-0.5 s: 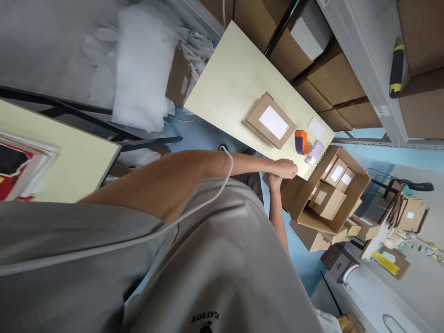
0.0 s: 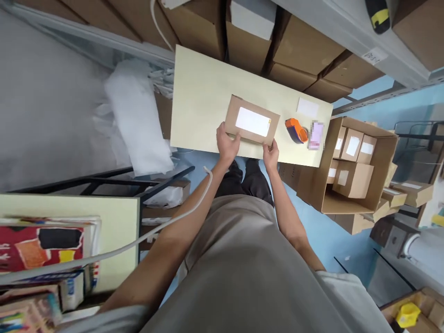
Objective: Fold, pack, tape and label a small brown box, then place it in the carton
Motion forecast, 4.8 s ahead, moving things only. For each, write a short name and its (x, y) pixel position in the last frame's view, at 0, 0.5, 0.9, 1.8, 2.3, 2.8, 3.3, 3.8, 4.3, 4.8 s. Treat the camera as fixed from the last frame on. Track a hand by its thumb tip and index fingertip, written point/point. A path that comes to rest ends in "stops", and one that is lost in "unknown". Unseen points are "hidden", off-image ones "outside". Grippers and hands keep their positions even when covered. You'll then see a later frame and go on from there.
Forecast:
small brown cardboard box: (246, 111) (239, 98) (237, 98) (237, 98) (237, 98) (237, 98) (237, 98) (237, 98) (241, 89) (248, 100)
orange and blue tape dispenser: (296, 131) (296, 129) (294, 132) (263, 147) (258, 156) (260, 159) (277, 145) (274, 140) (267, 144) (274, 145)

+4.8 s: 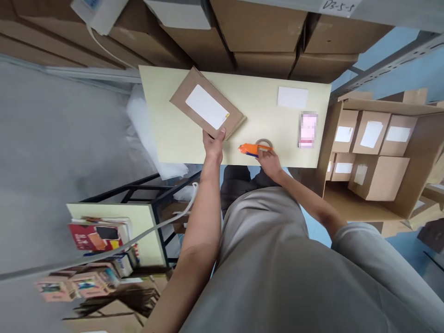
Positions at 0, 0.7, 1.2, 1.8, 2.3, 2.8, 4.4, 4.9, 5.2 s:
small brown cardboard box: (207, 106) (217, 108) (221, 117) (227, 116) (226, 119) (213, 117) (217, 125) (217, 126) (229, 140)
orange and blue tape dispenser: (256, 149) (262, 121) (234, 146) (243, 149) (275, 136) (243, 147) (275, 121) stops
left hand: (225, 125)/(213, 121) (226, 132)/(210, 113) (235, 113)/(216, 93) (252, 120)/(234, 92) (251, 126)/(235, 97) (242, 141)/(243, 118) (238, 149)/(239, 123) (244, 146)/(239, 119) (247, 130)/(238, 115)
right hand: (259, 158)/(259, 152) (268, 127)/(265, 121) (238, 153)/(235, 150) (250, 158)/(246, 154) (279, 145)/(278, 135) (252, 151)/(249, 145) (244, 137)/(240, 131) (248, 140)/(248, 134) (262, 126)/(257, 134)

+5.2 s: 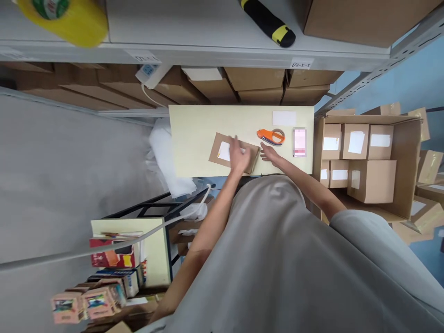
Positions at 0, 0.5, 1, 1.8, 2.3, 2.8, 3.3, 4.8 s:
small brown cardboard box: (234, 154) (241, 156) (244, 160) (232, 147) (231, 146) (235, 151) (229, 147) (221, 145)
orange and blue tape dispenser: (271, 137) (271, 137) (271, 137) (271, 137) (271, 137) (271, 137) (271, 137) outside
left hand: (248, 145)/(240, 134) (217, 149)/(220, 153) (237, 162)/(232, 162) (223, 167)/(215, 154) (213, 159)/(209, 152) (223, 171)/(220, 162) (214, 159)/(211, 152) (243, 107)/(241, 94)
right hand: (260, 141)/(257, 148) (260, 144)/(258, 151) (255, 153)/(261, 159) (252, 161)/(252, 142) (251, 145)/(252, 150) (257, 162)/(257, 152) (254, 149)/(252, 150) (185, 4)/outside

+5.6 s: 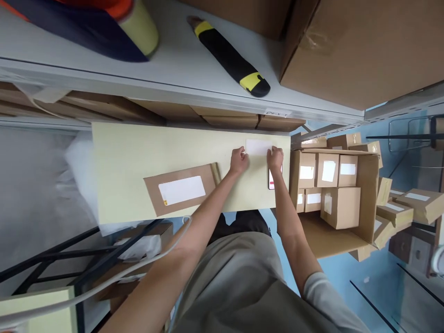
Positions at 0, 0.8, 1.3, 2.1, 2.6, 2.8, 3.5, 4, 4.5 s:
white label sticker with yellow mark: (258, 148) (244, 146) (237, 146) (232, 156) (194, 210) (191, 222) (169, 306) (160, 312) (120, 318)
left hand: (245, 155)/(246, 149) (233, 133)/(235, 145) (224, 139)/(225, 148) (220, 153)/(219, 166) (171, 207)/(181, 202) (171, 211)/(172, 203) (176, 298)/(194, 258) (162, 308)/(185, 264) (137, 304)/(171, 261)
right hand: (270, 150)/(270, 148) (249, 144)/(246, 149) (245, 138)/(246, 148) (248, 138)/(248, 148) (223, 208)/(229, 203) (215, 230)/(225, 220) (187, 298)/(196, 265) (178, 293)/(192, 268) (126, 309)/(157, 271)

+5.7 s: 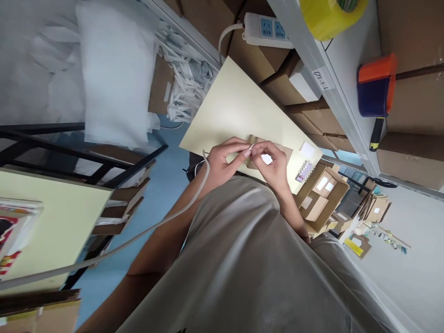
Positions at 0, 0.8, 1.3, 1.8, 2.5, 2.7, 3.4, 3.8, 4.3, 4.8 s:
white label sticker with yellow mark: (250, 150) (252, 153) (257, 158) (254, 157) (239, 138) (197, 140) (214, 150) (291, 181) (288, 182) (284, 186)
left hand: (253, 152)/(256, 153) (250, 155)/(258, 156) (261, 162)/(263, 161) (251, 154)/(248, 156) (234, 146)/(230, 147) (187, 126)/(191, 137) (214, 164)/(209, 157) (285, 192)/(282, 186) (279, 190)/(279, 182) (277, 178)/(268, 172)
right hand: (250, 149)/(250, 152) (252, 154)/(252, 156) (258, 158)/(258, 161) (254, 163)/(254, 164) (233, 147)/(242, 149) (229, 124)/(237, 133) (219, 93)/(216, 112) (305, 159)/(287, 163) (299, 181)/(295, 170) (297, 196)/(296, 186)

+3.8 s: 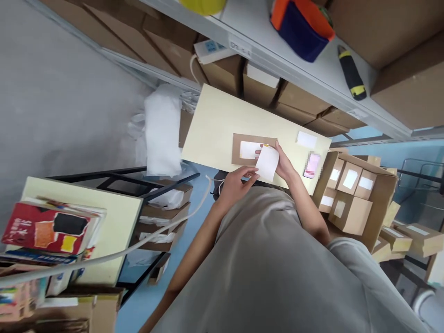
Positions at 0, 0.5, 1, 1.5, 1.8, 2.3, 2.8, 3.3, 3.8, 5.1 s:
white label sticker with yellow mark: (267, 163) (273, 169) (268, 174) (267, 174) (272, 172) (262, 168) (257, 150) stops
left hand: (258, 175)/(258, 171) (261, 178)/(261, 170) (259, 167)/(253, 164) (257, 170)/(253, 170) (253, 168)/(248, 165) (251, 167)/(246, 167) (243, 149)/(242, 150) stops
right hand: (274, 135)/(260, 146) (284, 164)/(282, 156) (278, 179)/(279, 170) (278, 175)/(282, 170) (277, 174)/(280, 171) (275, 170)/(278, 169) (269, 147)/(271, 151) stops

